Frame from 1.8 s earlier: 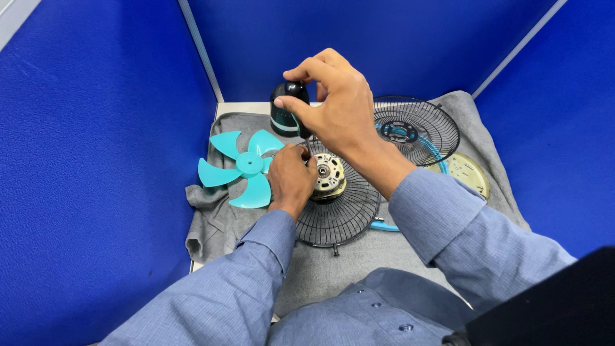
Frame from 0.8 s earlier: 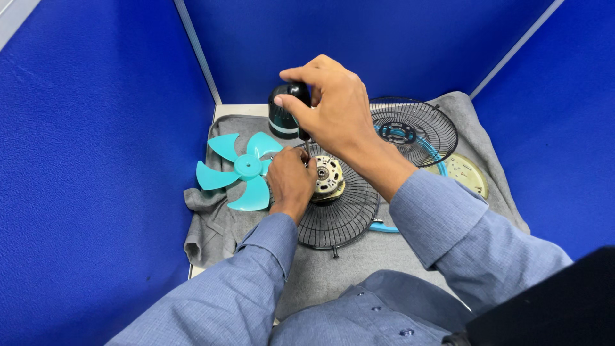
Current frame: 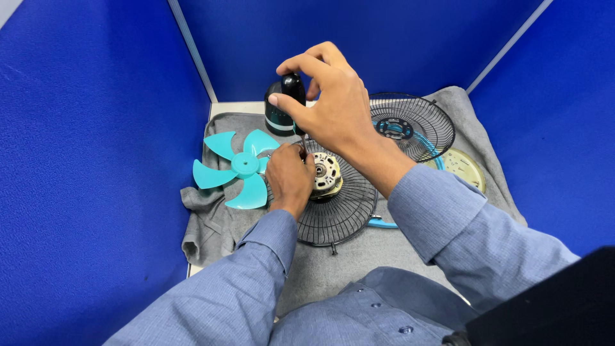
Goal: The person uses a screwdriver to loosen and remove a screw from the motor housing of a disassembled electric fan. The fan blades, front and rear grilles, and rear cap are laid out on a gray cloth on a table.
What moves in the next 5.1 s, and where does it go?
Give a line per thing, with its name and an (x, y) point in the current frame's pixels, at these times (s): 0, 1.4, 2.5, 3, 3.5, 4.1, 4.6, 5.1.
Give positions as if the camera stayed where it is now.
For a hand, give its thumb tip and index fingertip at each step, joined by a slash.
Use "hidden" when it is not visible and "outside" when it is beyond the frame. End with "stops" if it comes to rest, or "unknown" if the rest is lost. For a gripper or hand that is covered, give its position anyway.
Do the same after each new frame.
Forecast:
right hand: (279, 103)/(285, 76) (288, 95)/(277, 71) (266, 102)/(274, 77) (271, 100)/(279, 77) (275, 103)/(279, 79) (280, 86)/(276, 62) (286, 90)/(282, 62) (288, 107)/(274, 76)

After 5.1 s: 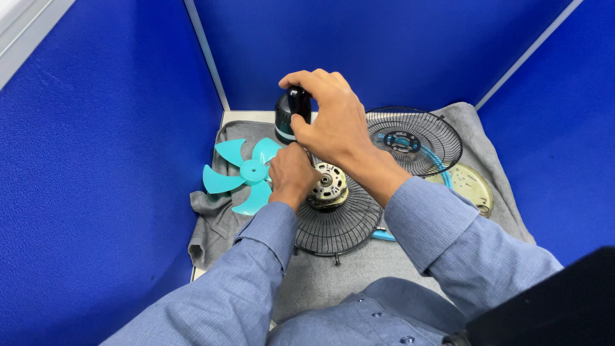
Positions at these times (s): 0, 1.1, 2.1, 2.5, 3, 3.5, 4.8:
right hand: (298, 116)/(287, 86) (292, 110)/(291, 75) (290, 104)/(290, 82) (289, 111)/(293, 88) stops

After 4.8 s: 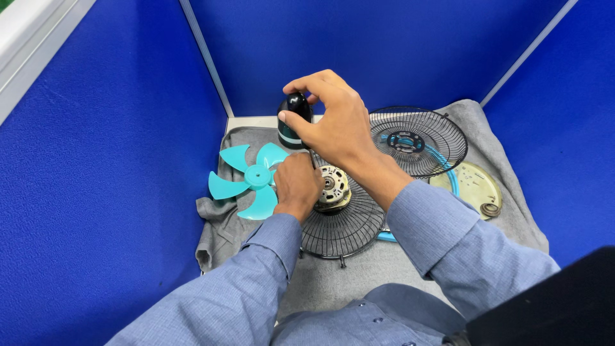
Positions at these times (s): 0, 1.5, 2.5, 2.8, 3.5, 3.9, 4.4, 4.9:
right hand: (287, 118)/(292, 93) (290, 109)/(296, 88) (293, 110)/(299, 86) (295, 107)/(294, 78) (292, 119)/(293, 89) (298, 110)/(300, 77) (296, 108)/(281, 77) (300, 106)/(291, 78)

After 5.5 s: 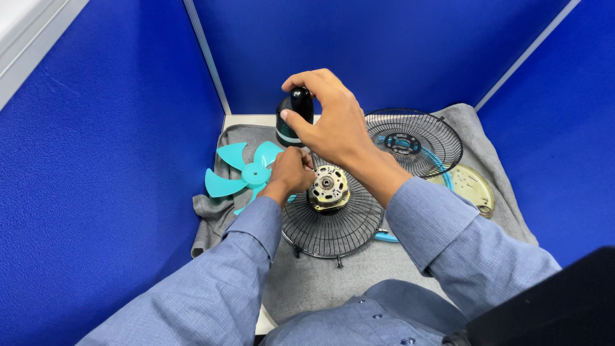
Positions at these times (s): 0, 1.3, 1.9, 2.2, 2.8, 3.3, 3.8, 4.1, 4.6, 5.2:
small metal motor bracket: hidden (301, 167) (310, 174) (306, 180) (306, 188) (311, 185) (317, 183) (319, 185) (324, 179) (332, 168)
left hand: (308, 174)/(308, 172) (310, 174)/(310, 163) (319, 127)/(310, 119) (324, 133)/(309, 125) (328, 126)/(316, 113) (322, 124)/(312, 116) (324, 129)/(311, 115) (329, 134)/(323, 120) (328, 137)/(317, 122) (327, 142)/(312, 126)
right hand: (288, 114)/(289, 86) (297, 89)/(288, 78) (291, 98)/(292, 80) (295, 101)/(296, 82) (302, 100)/(306, 75) (307, 100)/(300, 77) (297, 107)/(299, 80) (299, 118)/(289, 91) (301, 116)/(309, 88) (300, 115)/(297, 81)

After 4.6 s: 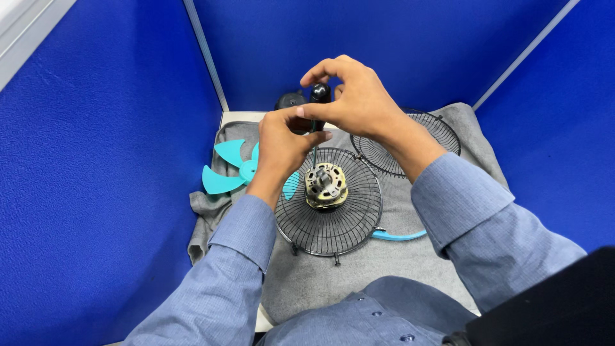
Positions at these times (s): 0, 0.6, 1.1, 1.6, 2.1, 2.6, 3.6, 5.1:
small metal motor bracket: (324, 178) (332, 167) (324, 172) (317, 176) (312, 179) (323, 179) (325, 174) (324, 171)
left hand: (330, 136)/(318, 121) (329, 141)/(313, 125) (325, 142)/(310, 133) (326, 144)/(308, 133) (311, 177)/(307, 169) (322, 177)/(316, 172) (326, 173)/(317, 167) (333, 179)/(307, 166)
right hand: (303, 114)/(312, 86) (302, 113)/(300, 79) (303, 110)/(302, 80) (310, 112)/(306, 79) (315, 109)/(304, 79) (315, 110)/(304, 80) (305, 117)/(304, 94) (308, 113)/(301, 91)

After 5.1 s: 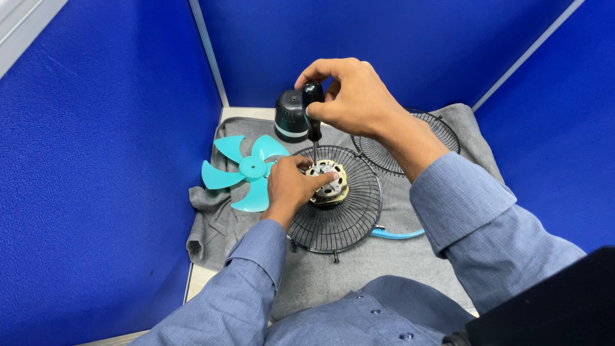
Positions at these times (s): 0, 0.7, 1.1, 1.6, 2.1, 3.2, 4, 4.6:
black-handled screwdriver: (313, 116) (315, 117) (313, 116) (316, 114) (318, 113) (321, 111) (325, 111) (318, 112)
small metal motor bracket: (324, 170) (323, 172) (333, 165) (328, 150) hidden hidden hidden (304, 182)
left hand: (334, 179)/(307, 165) (331, 181)/(308, 165) (325, 130)/(315, 125) (327, 128)/(308, 122) (330, 127)/(309, 126) (328, 131)/(317, 118) stops
right hand: (311, 112)/(305, 90) (301, 106)/(303, 86) (300, 107)/(301, 79) (301, 104)/(306, 79) (307, 108)/(306, 76) (322, 102)/(316, 69) (323, 102)/(320, 70) (315, 101)/(315, 67)

